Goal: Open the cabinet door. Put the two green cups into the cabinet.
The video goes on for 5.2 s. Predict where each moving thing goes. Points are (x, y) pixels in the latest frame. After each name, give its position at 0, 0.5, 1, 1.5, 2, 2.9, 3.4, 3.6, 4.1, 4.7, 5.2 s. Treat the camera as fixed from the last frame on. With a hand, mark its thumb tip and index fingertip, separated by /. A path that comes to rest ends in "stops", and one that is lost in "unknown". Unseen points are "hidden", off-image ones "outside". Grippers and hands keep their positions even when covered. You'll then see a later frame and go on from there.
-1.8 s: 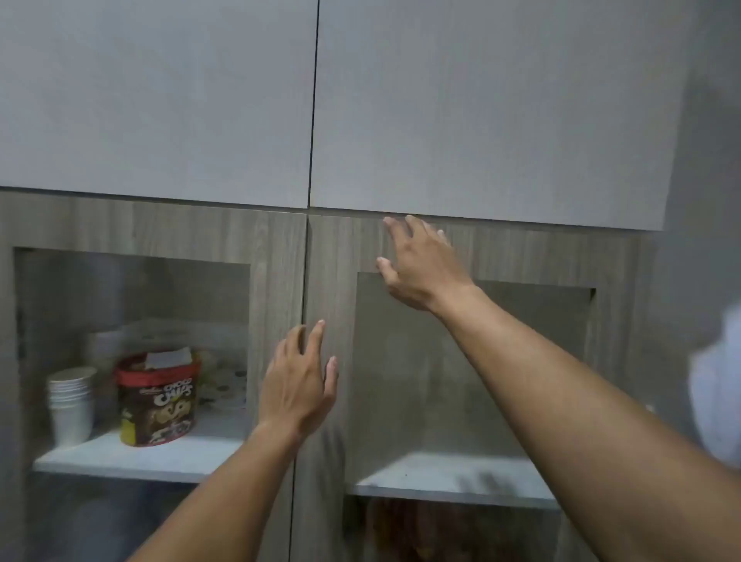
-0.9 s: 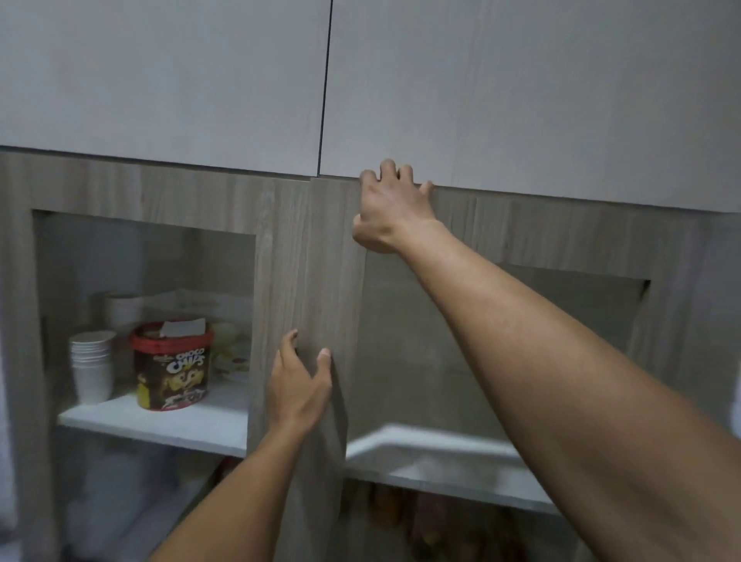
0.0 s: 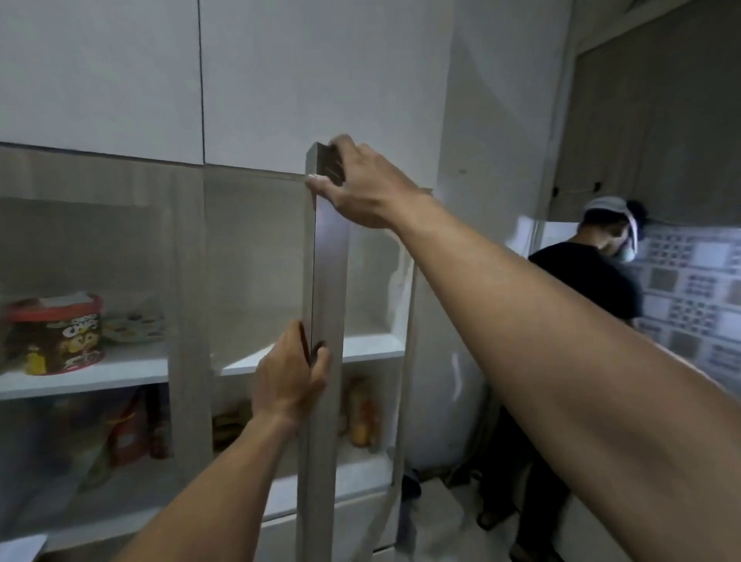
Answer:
wood-framed glass cabinet door: (359, 365) (456, 395) (509, 384) (522, 361) (466, 365) stops
left hand: (322, 345)/(309, 345) (515, 386)/(481, 334) (664, 382)/(608, 307) (697, 364)/(640, 302) (629, 318)/(594, 280) (181, 363)/(150, 332) outside outside outside outside outside
right hand: (310, 173)/(330, 153) (530, 184)/(526, 169) (699, 206)/(686, 168) (731, 216)/(717, 176) (660, 218)/(656, 184) (235, 306)/(233, 271) outside outside outside outside outside

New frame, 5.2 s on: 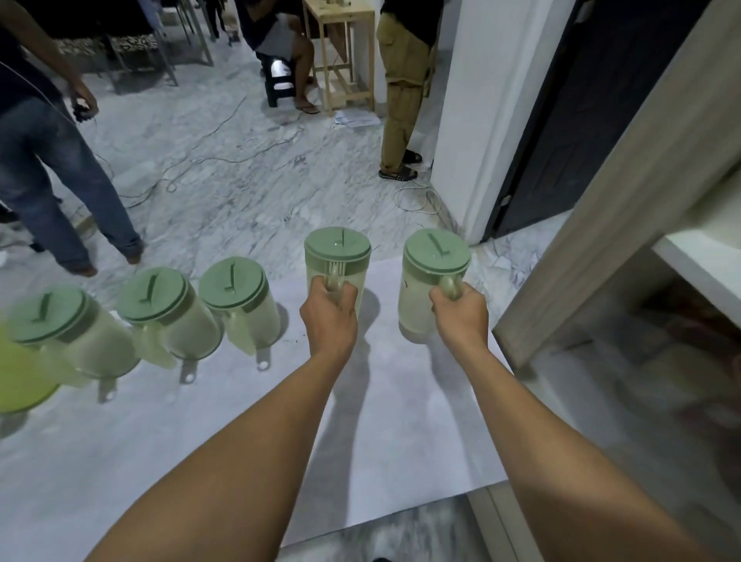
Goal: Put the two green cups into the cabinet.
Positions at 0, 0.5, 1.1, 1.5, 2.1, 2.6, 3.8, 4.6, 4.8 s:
green lidded cup: (432, 282) (482, 260) hidden hidden hidden hidden hidden hidden hidden
green lidded cup: (337, 272) (337, 223) hidden hidden hidden hidden hidden hidden hidden
left hand: (346, 285)/(341, 293) (317, 226)/(317, 252) unknown
right hand: (434, 291)/(434, 297) (491, 271)/(486, 288) unknown

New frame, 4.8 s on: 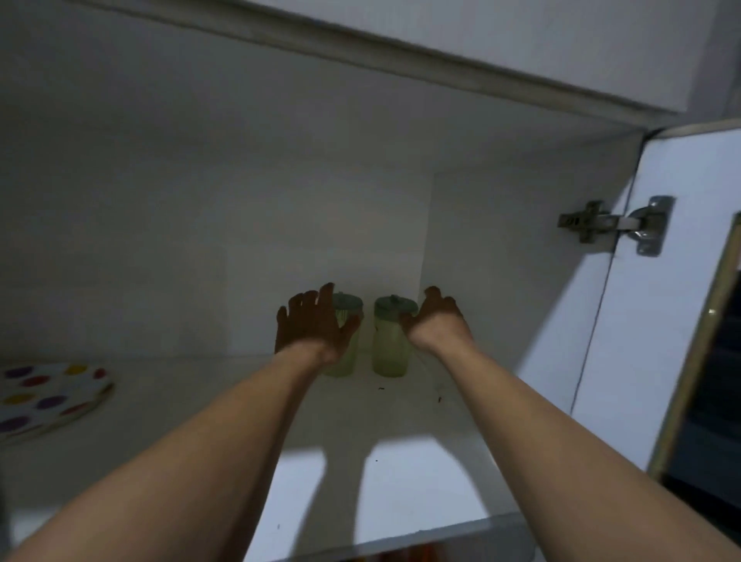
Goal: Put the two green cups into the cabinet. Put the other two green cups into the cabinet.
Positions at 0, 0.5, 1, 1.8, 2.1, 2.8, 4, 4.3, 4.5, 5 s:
left hand: (356, 307)/(327, 280) (240, 315)/(212, 263) unknown
right hand: (399, 311)/(425, 293) (311, 305)/(368, 284) unknown

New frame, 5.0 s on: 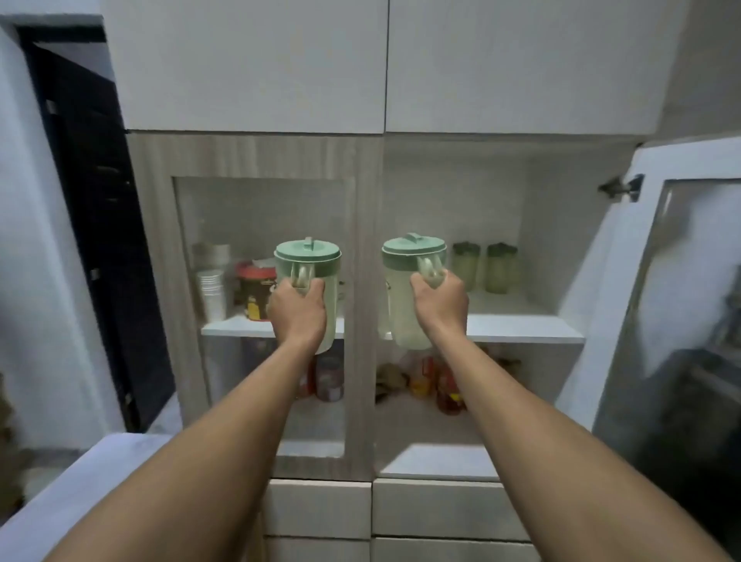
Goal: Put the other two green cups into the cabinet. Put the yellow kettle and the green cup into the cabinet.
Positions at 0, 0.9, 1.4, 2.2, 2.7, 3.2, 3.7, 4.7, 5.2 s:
green lidded cup: (412, 291) (516, 267) (484, 260) (446, 262) (443, 260) (444, 261) (444, 261) hidden hidden
green lidded cup: (308, 293) (450, 263) (432, 257) (416, 261) (415, 261) (423, 251) hidden hidden hidden
left hand: (315, 278)/(313, 290) (451, 256)/(451, 263) (434, 253)/(432, 258) (416, 257)/(413, 263) (423, 255)/(409, 262) (442, 245)/(426, 242) (454, 238)/(441, 228) (21, 432)/outside outside
right hand: (417, 275)/(417, 281) (518, 259)/(515, 266) (486, 256)/(484, 259) (443, 261)/(446, 264) (438, 259)/(445, 263) (463, 253)/(473, 241) (477, 224)/(488, 215) (81, 371)/(97, 317) outside

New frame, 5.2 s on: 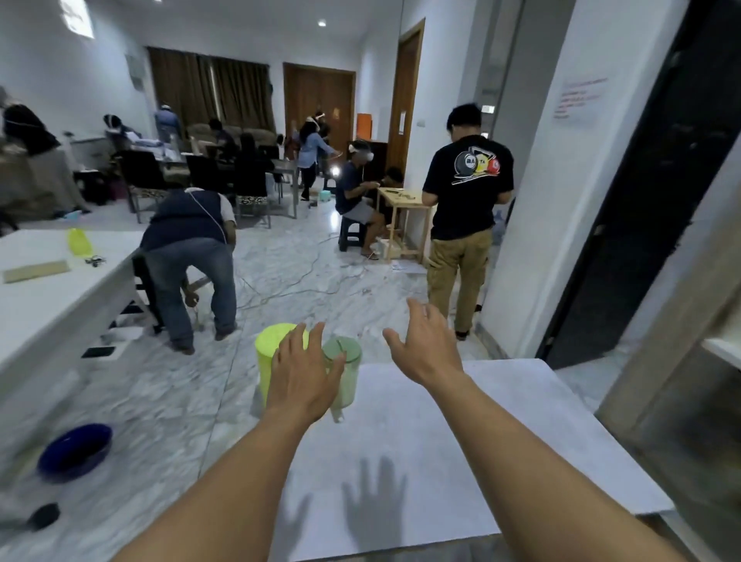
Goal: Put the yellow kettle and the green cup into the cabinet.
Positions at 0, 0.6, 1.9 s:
green lidded cup: (344, 369) (344, 369) (383, 308)
yellow plastic kettle: (273, 357) (273, 357) (324, 304)
left hand: (340, 351)/(318, 323) (305, 373)/(277, 372) (324, 287)/(315, 302)
right hand: (388, 326)/(411, 298) (340, 377)/(358, 365) (384, 310)/(385, 318)

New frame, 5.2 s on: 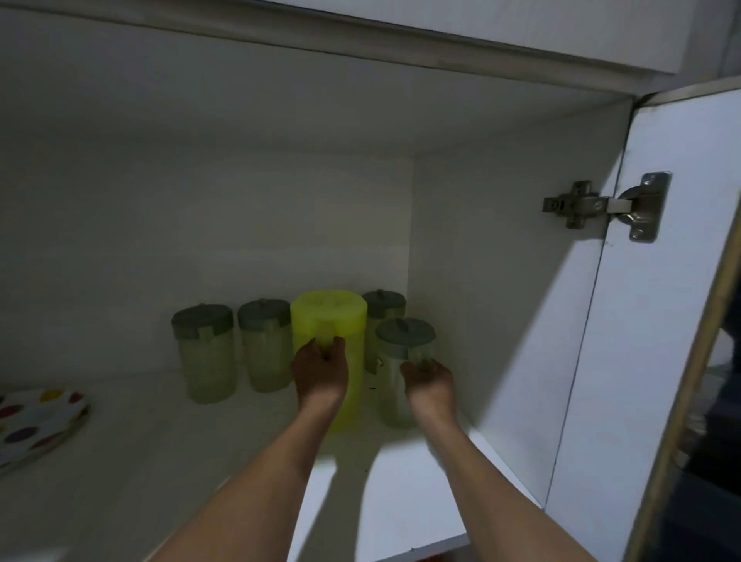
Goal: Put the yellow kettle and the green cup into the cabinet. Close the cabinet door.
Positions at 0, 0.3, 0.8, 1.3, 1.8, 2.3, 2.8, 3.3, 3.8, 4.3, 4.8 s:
wood-framed glass cabinet door: (666, 348) (666, 348) (666, 348) (666, 348) (666, 348) outside outside outside outside (351, 430) (350, 377)
green lidded cup: (404, 372) (406, 365) (399, 406) stops
yellow plastic kettle: (329, 357) (333, 350) (323, 372) stops
left hand: (334, 337)/(329, 366) (342, 328)/(339, 356) (351, 333)/(303, 329) (456, 361)/(411, 311) unknown
right hand: (402, 370)/(410, 382) (397, 363)/(405, 371) (411, 377)/(454, 346) (662, 483)/(686, 363) unknown

